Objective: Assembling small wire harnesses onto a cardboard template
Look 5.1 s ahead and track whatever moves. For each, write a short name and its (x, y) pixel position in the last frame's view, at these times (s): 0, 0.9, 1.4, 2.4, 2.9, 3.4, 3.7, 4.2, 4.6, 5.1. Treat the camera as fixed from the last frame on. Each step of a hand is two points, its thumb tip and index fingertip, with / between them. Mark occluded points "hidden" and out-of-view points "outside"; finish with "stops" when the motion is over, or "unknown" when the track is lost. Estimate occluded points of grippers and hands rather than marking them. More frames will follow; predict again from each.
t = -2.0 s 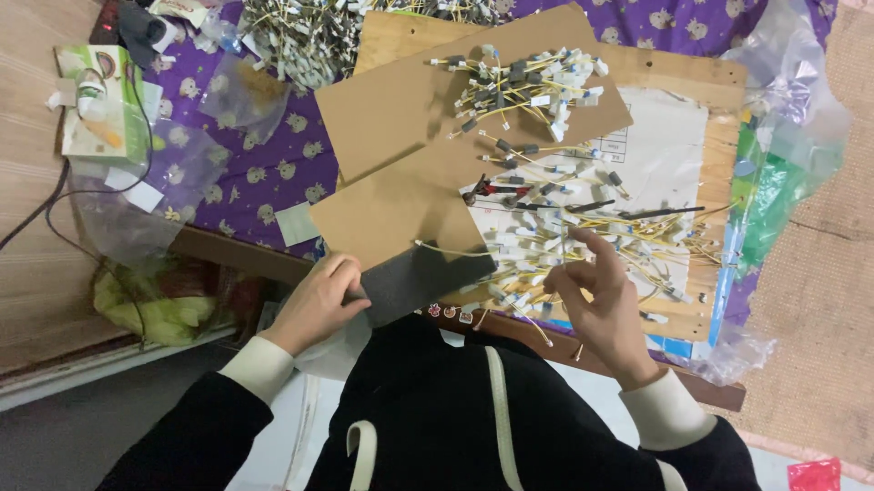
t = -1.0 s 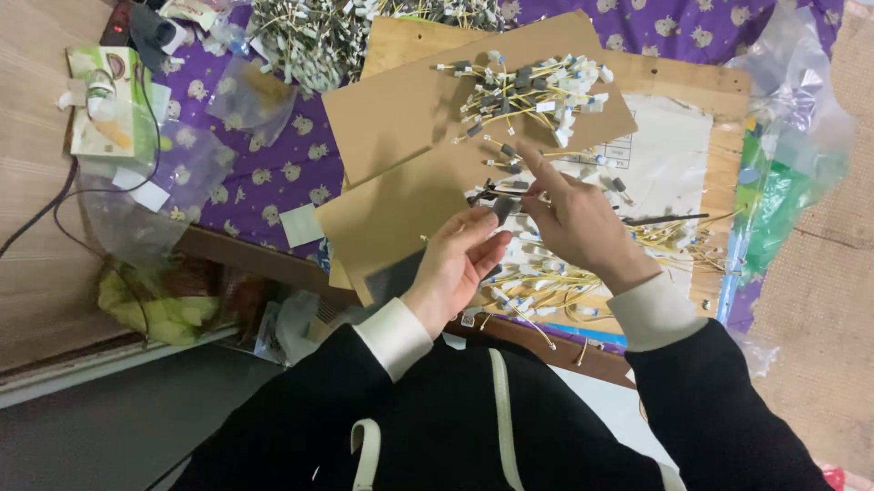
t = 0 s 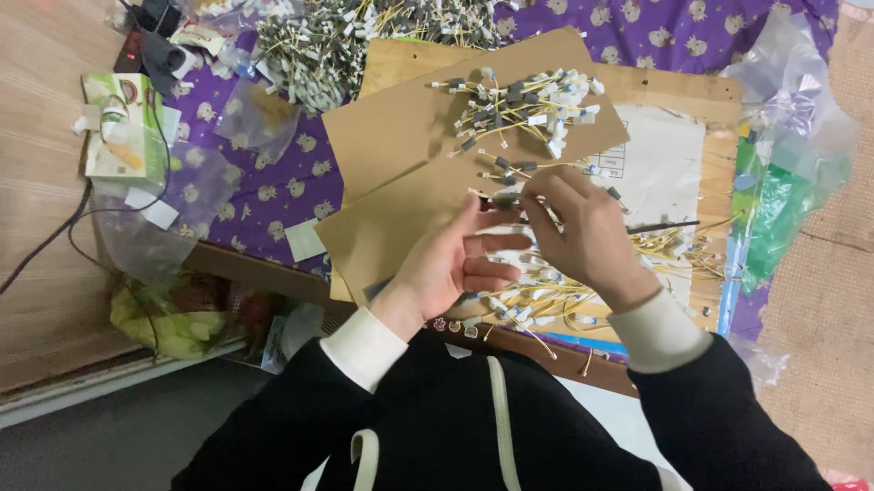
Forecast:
brown backing sheet with dark foam: (391, 235) (391, 235) (391, 235) (401, 255) (401, 251) (400, 251) (400, 247) (381, 237) stops
yellow wire with white connectors: (516, 199) (505, 229) (495, 203) hidden hidden hidden hidden hidden hidden hidden
dark foam strip: (505, 199) (498, 226) (482, 202) hidden hidden hidden hidden hidden hidden hidden
yellow wire with white connectors: hidden hidden hidden (497, 223) (502, 207) stops
dark foam strip: hidden hidden hidden hidden hidden hidden (373, 307) (474, 230) (496, 214) (504, 210)
left hand: (472, 195)/(514, 218) (460, 187)/(484, 170) (459, 212)/(462, 170) (382, 315)/(368, 311) (379, 314)/(367, 306) (385, 315)/(365, 300) (387, 311)/(362, 296) (473, 245)/(460, 243) (498, 228)/(485, 233) (508, 207)/(486, 219)
right hand: (526, 197)/(522, 196) (520, 230)/(516, 235) (505, 200)/(499, 206) (502, 257)/(500, 255) (510, 209)/(509, 207) (515, 210)/(518, 208) (516, 210)/(519, 209) (517, 218)/(514, 202) (518, 216)/(515, 203) (523, 207)/(517, 203)

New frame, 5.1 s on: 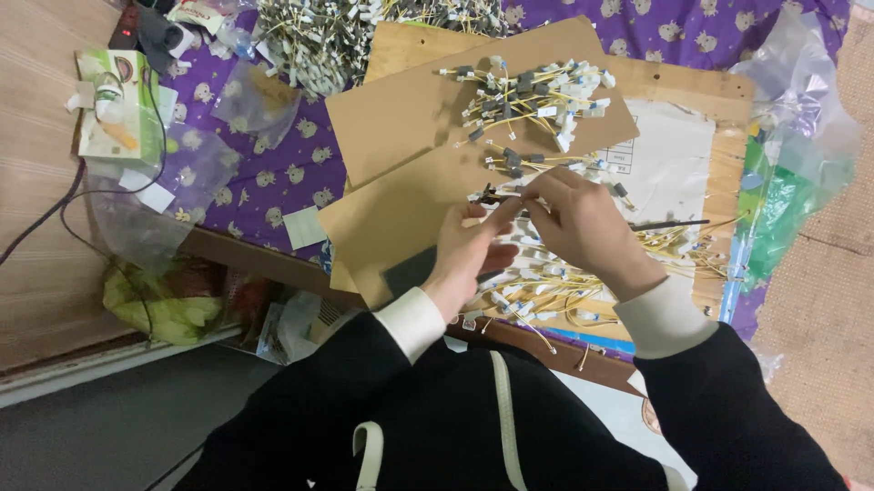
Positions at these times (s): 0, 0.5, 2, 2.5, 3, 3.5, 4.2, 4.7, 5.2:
brown backing sheet with dark foam: (400, 229) (400, 229) (400, 229) (409, 242) (371, 236) stops
yellow wire with white connectors: hidden hidden hidden (533, 316) (508, 202) (511, 198) (513, 196) (513, 219) (509, 232)
dark foam strip: hidden hidden hidden hidden (398, 272) (486, 218) (511, 207) (513, 214) (507, 231)
left hand: (519, 201)/(494, 213) (502, 210)/(516, 205) (441, 202)/(429, 203) (402, 304)/(387, 291) (402, 276)/(386, 274) (480, 231)/(475, 222) (513, 202)/(497, 210) (473, 165)/(522, 201) (486, 207)/(500, 185)
right hand: (534, 202)/(528, 198) (531, 212)/(524, 216) (518, 321)/(527, 319) (529, 304)/(523, 296) (539, 209)/(528, 202) (533, 208)/(515, 186) (533, 212)/(521, 188) (538, 223)/(532, 227) (535, 236)/(529, 239)

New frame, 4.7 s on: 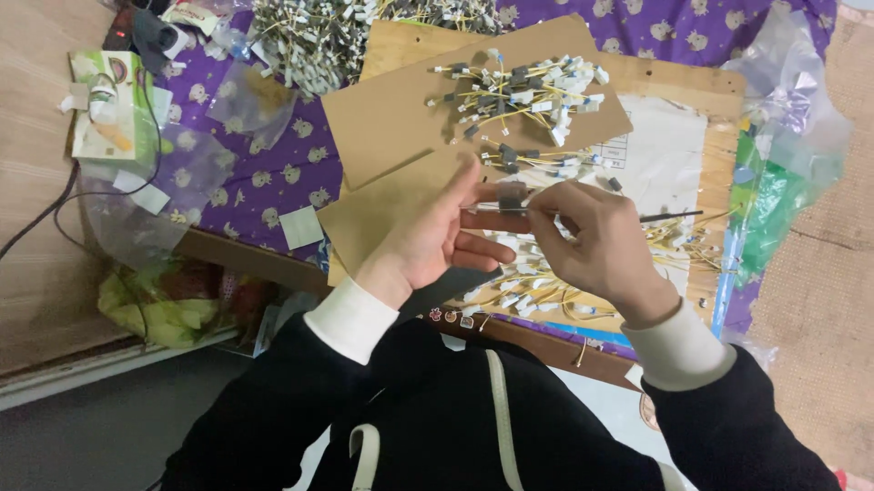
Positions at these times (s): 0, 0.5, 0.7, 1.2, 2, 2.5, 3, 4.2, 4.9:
brown backing sheet with dark foam: (377, 218) (377, 218) (377, 218) (377, 218) (407, 235) (386, 224) stops
dark foam strip: (511, 203) (505, 221) (500, 223) (499, 200) hidden hidden hidden hidden hidden
yellow wire with white connectors: hidden hidden hidden hidden hidden (556, 275) (579, 244) (506, 188) (506, 187)
dark foam strip: hidden hidden hidden hidden (395, 290) (401, 232) (414, 222) (505, 200) (504, 199)
left hand: (471, 154)/(520, 191) (484, 197)/(498, 176) (487, 205)/(497, 167) (482, 222)/(493, 177) (406, 294)/(382, 287) (404, 246)/(394, 227) (405, 231)/(409, 218) (499, 216)/(493, 207) (506, 208)/(495, 209)
right hand: (536, 212)/(530, 216) (532, 225)/(527, 227) (528, 222)/(520, 232) (520, 202)/(509, 212) (537, 278)/(539, 273) (558, 277)/(553, 266) (577, 248)/(570, 228) (534, 202)/(514, 181) (534, 200)/(512, 182)

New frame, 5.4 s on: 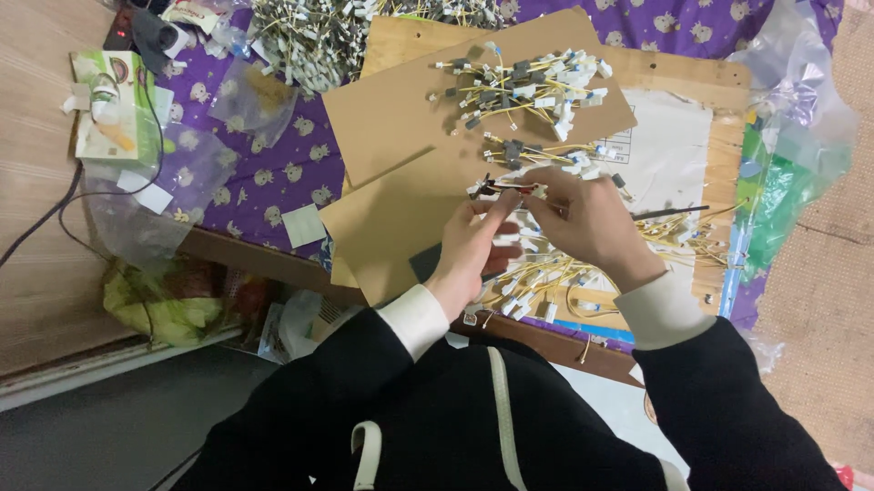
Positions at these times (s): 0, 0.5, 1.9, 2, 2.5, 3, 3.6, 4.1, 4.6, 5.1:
yellow wire with white connectors: (511, 185) (526, 204) hidden hidden hidden hidden hidden hidden hidden hidden
yellow wire with white connectors: hidden hidden hidden hidden (589, 267) (506, 195) (512, 188) (510, 188) (519, 193) (513, 208)
dark foam strip: hidden hidden hidden hidden (427, 256) (424, 265) (506, 200) (506, 198) (511, 191) (511, 205)
left hand: (517, 190)/(504, 210) (494, 161)/(520, 196) (491, 95)/(458, 71) (468, 113)/(438, 85) (425, 292)/(419, 261) (429, 273)/(413, 259) (502, 213)/(495, 212) (506, 198)/(497, 208) (465, 150)/(519, 181) (480, 177)/(503, 161)
right hand: (537, 204)/(522, 184) (539, 205)/(531, 199) (630, 233)/(617, 248) (593, 249)/(600, 281) (589, 258)/(589, 252) (509, 194)/(508, 196) (529, 198)/(522, 186) (529, 193)/(520, 182) (533, 197)/(529, 200) (538, 211)/(529, 215)

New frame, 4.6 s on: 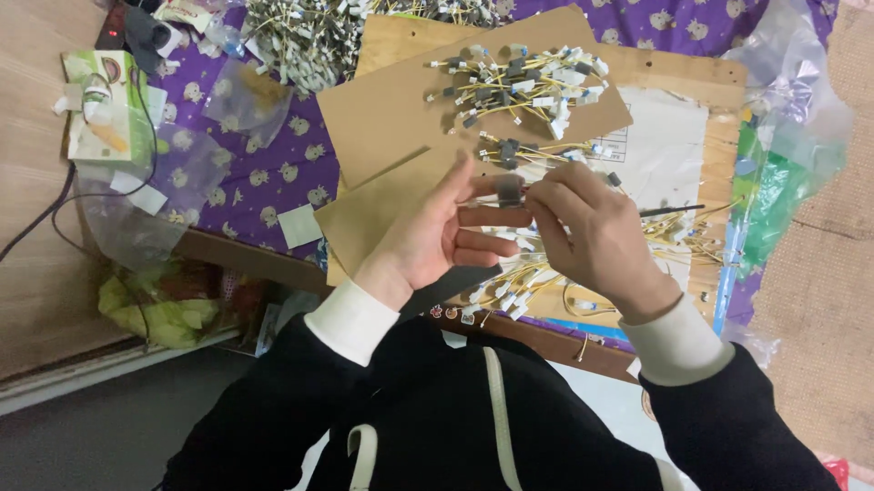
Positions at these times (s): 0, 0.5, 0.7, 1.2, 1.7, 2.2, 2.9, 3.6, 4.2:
yellow wire with white connectors: (516, 194) (510, 209) (510, 216) (526, 126) hidden hidden hidden hidden hidden
dark foam strip: (508, 192) (509, 206) (511, 219) hidden hidden hidden hidden hidden hidden
yellow wire with white connectors: hidden hidden hidden hidden (563, 263) (541, 211) (504, 190) (511, 191) (503, 204)
dark foam strip: hidden hidden hidden hidden (436, 267) (433, 248) (499, 205) (505, 196) (507, 203)
left hand: (461, 151)/(516, 182) (477, 178)/(501, 162) (515, 229)/(517, 168) (435, 272)/(439, 243) (428, 279)/(433, 259) (440, 279)/(430, 246) (499, 218)/(490, 214) (503, 199)/(494, 224) (509, 215)/(498, 171)
right hand: (531, 198)/(527, 201) (536, 212)/(527, 216) (532, 225)/(530, 227) (529, 126)/(531, 103) (562, 262)/(562, 274) (543, 216)/(545, 208) (520, 196)/(514, 188) (526, 190)/(524, 185) (529, 210)/(526, 207)

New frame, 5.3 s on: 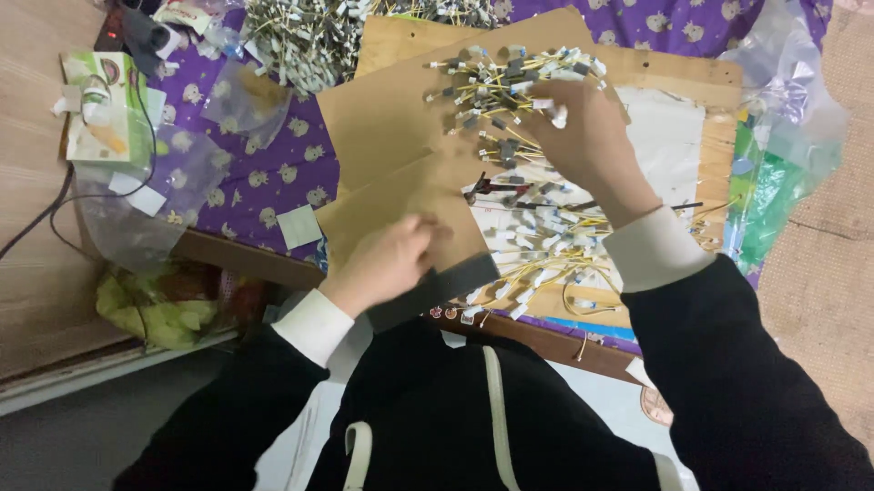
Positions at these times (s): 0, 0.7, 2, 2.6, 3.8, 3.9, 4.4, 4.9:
yellow wire with white connectors: hidden (529, 273) (507, 185) (509, 174) (508, 219) (505, 215) (543, 125) hidden
dark foam strip: hidden (415, 280) (501, 197) (505, 185) (508, 219) hidden hidden hidden
left hand: (424, 253)/(452, 239) (416, 287)/(423, 264) (506, 201)/(494, 209) (489, 189)/(507, 215) (515, 230)/(507, 156) (508, 223)/(496, 178) (486, 279)/(486, 248) (507, 279)/(489, 283)
right hand: (526, 112)/(529, 91) (535, 269)/(531, 265) (520, 194)/(510, 177) (525, 180)/(525, 176) (524, 219)/(523, 229) (514, 218)/(509, 233) (557, 133)/(555, 142) (554, 261)/(559, 274)

